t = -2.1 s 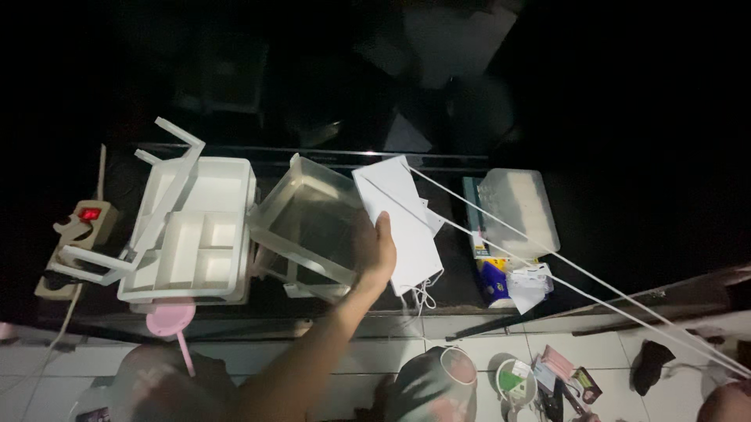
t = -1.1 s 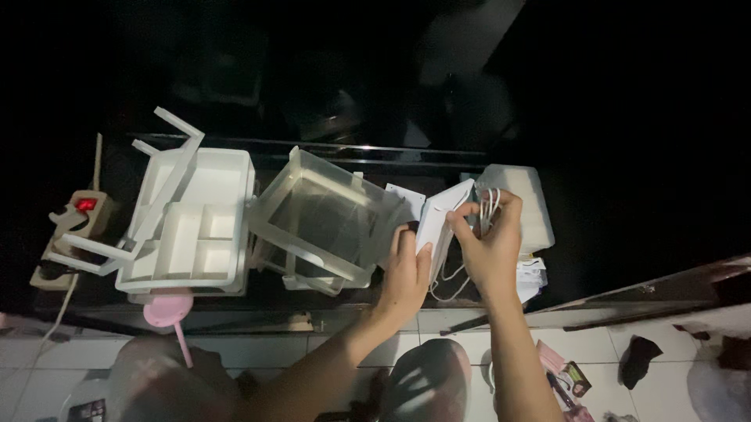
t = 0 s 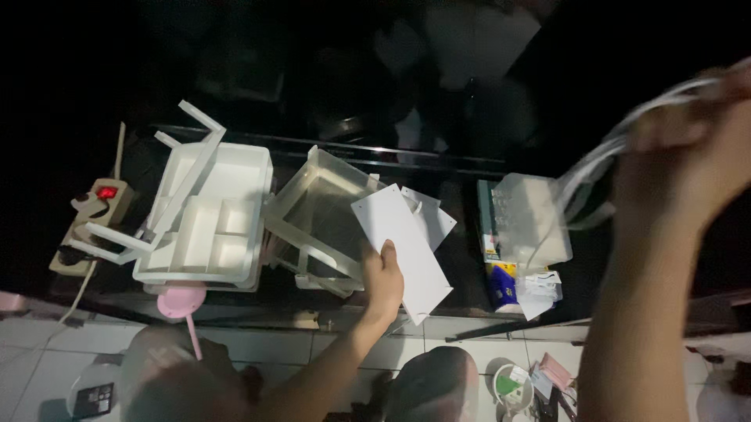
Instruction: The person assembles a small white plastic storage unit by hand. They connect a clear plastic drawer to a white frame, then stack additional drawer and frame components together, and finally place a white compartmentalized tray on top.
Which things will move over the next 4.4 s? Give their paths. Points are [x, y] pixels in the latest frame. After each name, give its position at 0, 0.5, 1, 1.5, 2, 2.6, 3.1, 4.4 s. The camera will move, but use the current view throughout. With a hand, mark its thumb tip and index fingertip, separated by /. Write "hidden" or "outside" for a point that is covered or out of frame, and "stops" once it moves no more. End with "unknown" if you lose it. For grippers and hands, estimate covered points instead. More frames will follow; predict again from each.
white rectangular panel with corner holes: [401, 252] [392, 258] [387, 243] [378, 239] [331, 239] [271, 255] [273, 237] [189, 196]
white cord: [598, 164] [461, 231] [430, 268] stops
white cord: [417, 312] [409, 313] [400, 314] [419, 298] [452, 271] [514, 229] [399, 302] [548, 165]
left hand: [389, 245]/[390, 243] [378, 250]/[377, 246] [374, 240]/[371, 233] [370, 245]/[366, 239] [322, 242]/[314, 233] [255, 257]/[239, 244] [256, 249]/[242, 227] [193, 207]/[185, 201]
right hand: [689, 108]/[679, 108] [491, 193]/[498, 193] [435, 282]/[424, 269] [424, 301]/[420, 296] [522, 258]/[516, 269] [684, 189]/[653, 200] [490, 210]/[463, 213] [586, 129]/[573, 142]

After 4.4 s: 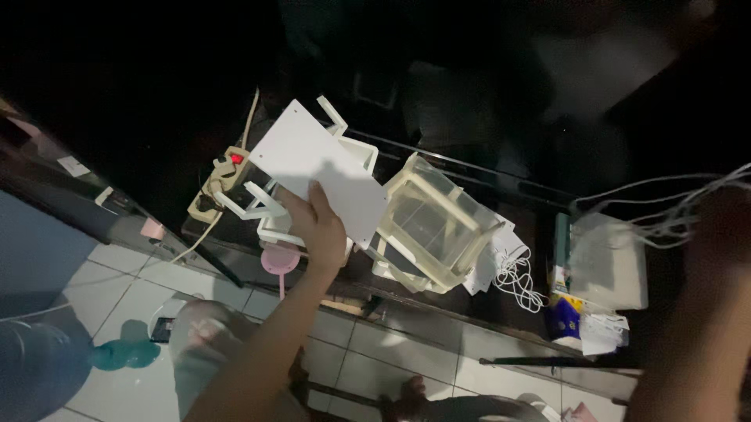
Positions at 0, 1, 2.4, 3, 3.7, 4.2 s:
white rectangular panel with corner holes: [319, 173] [470, 234] [503, 249] [517, 268] [506, 281] [506, 281]
white cord: [669, 211] hidden [531, 310] stops
white plastic frame with legs: [272, 193] [272, 193] [272, 193] [272, 193] [305, 167] [304, 154]
left hand: [316, 184]/[308, 178] [451, 212]/[454, 214] [361, 269]/[369, 275] [359, 258]/[368, 258] [279, 201]/[252, 185] [340, 190]/[337, 182]
right hand: [709, 184]/[689, 195] [509, 260]/[506, 256] [467, 256]/[503, 254] [500, 276]/[532, 264] [415, 244]/[415, 228] [401, 244]/[411, 211]

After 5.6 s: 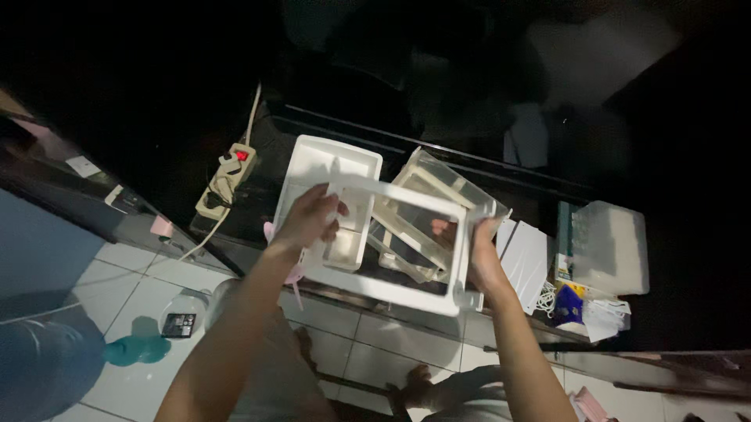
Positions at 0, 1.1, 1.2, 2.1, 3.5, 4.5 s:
white plastic frame with legs: [393, 246] [333, 177] [331, 174] [396, 209] [418, 233] [371, 196]
clear plastic drawer: [446, 205] [512, 191] [537, 186] [406, 228] [420, 235] [373, 181]
white plastic frame with legs: [432, 223] [432, 223] [432, 223] hidden hidden [459, 233]
left hand: [332, 197]/[339, 194] [259, 161]/[272, 160] [257, 161]/[269, 159] [325, 186]/[330, 175] [340, 191]/[352, 190] [284, 170]/[311, 172]
right hand: [488, 214]/[446, 215] [530, 249]/[524, 242] [548, 259]/[540, 248] [451, 334]/[429, 295] [496, 229]/[472, 230] [420, 254]/[425, 247]

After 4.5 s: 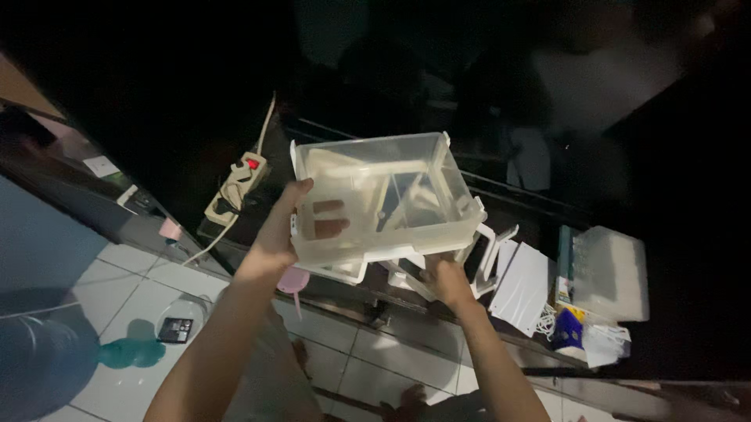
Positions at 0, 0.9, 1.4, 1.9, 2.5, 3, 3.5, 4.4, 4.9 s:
white plastic frame with legs: [383, 213] [416, 213] [415, 221] [421, 204] [406, 208] [443, 236] [455, 242] [458, 217] [445, 203]
clear plastic drawer: [385, 199] [418, 198] [417, 204] [423, 190] [453, 218] [465, 241] [469, 243] [471, 215] [463, 200]
white plastic frame with legs: [464, 256] [623, 141] [566, 142] [560, 151] [532, 162] [438, 159] [424, 175] [519, 201] [492, 188]
left hand: [302, 184]/[326, 187] [336, 168]/[349, 174] [330, 164]/[362, 167] [322, 163]/[357, 160] [375, 179]/[393, 164] [387, 212]/[421, 218] [398, 228]/[431, 233] [392, 201]/[429, 198] [387, 187]/[417, 182]
right hand: [425, 274]/[430, 268] [561, 225]/[579, 207] [510, 242]/[547, 217] [499, 268]/[522, 226] [483, 263]/[507, 236] [434, 236]/[443, 223] [431, 237]/[436, 228] [494, 299]/[523, 280] [476, 273]/[497, 254]

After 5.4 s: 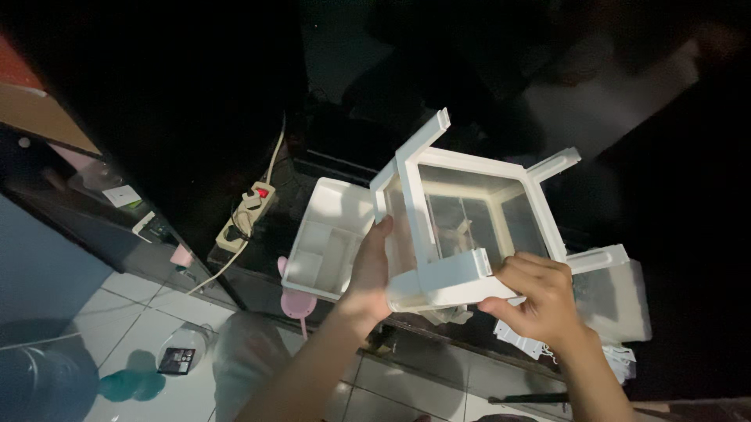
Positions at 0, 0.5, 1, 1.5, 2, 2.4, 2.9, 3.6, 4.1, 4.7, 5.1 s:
white plastic frame with legs: [444, 234] [445, 234] [446, 234] [441, 237] [447, 239] [448, 238] [445, 230] [422, 222] [434, 212] [445, 245] [436, 259]
clear plastic drawer: [458, 230] [465, 228] [460, 230] [458, 231] [463, 232] [463, 230] [458, 224] [440, 213] [451, 201] [455, 234] [443, 251]
white plastic frame with legs: [487, 218] [496, 215] [489, 216] [488, 214] [488, 215] [491, 212] [486, 206] [468, 184] [486, 168] [491, 205] [469, 218]
left hand: [387, 221]/[417, 217] [387, 220]/[416, 217] [388, 222]/[419, 220] [392, 221]/[420, 216] [403, 221]/[424, 213] [403, 220]/[426, 214] [396, 214]/[421, 205] [392, 214]/[411, 199] [415, 204]/[423, 181] [416, 240]/[391, 191] [392, 261]/[424, 171]
right hand: [474, 304]/[495, 288] [479, 304]/[503, 284] [476, 303]/[497, 287] [477, 294]/[474, 262] [468, 293]/[471, 268] [471, 285]/[473, 267] [473, 284]/[473, 266] [425, 299]/[471, 234] [448, 281]/[501, 213] [460, 303]/[515, 255] [462, 312]/[502, 253]

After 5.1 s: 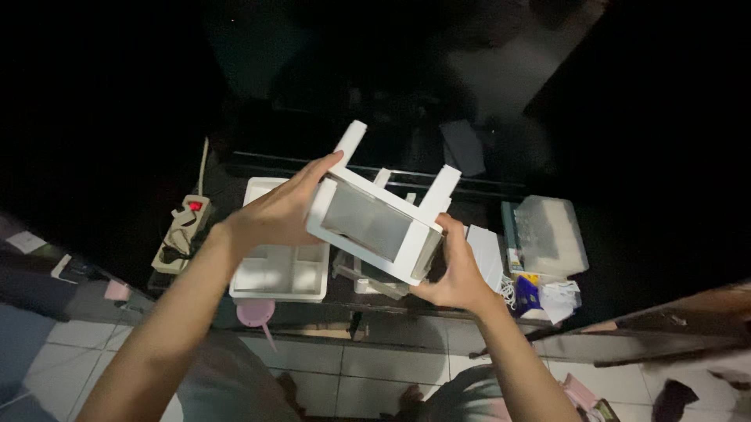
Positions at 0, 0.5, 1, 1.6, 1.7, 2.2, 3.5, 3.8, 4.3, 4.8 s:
white plastic frame with legs: [370, 234] [375, 234] [386, 236] [398, 228] [403, 228] [401, 235] [408, 262] stops
clear plastic drawer: [375, 225] [381, 226] [390, 227] [402, 218] [407, 219] [405, 226] [411, 253] [411, 256] [404, 255] [404, 254]
white plastic frame with legs: [393, 188] [391, 188] [398, 187] [416, 177] [420, 177] [414, 186] [418, 210] [419, 214] [414, 212] [409, 212]
left hand: [329, 247]/[338, 150] [328, 251]/[334, 160] [338, 260]/[337, 169] [355, 242]/[349, 186] [354, 246]/[348, 186] [347, 260]/[338, 200] [355, 309]/[353, 201] [355, 313]/[362, 208] [344, 297]/[363, 211] [352, 294]/[362, 213]
right hand: [406, 279]/[430, 214] [421, 275]/[434, 206] [433, 272]/[450, 201] [441, 268]/[468, 200] [442, 269]/[471, 200] [447, 278]/[470, 203] [452, 291]/[479, 221] [452, 292]/[481, 225] [451, 289]/[476, 225] [450, 286]/[473, 222]

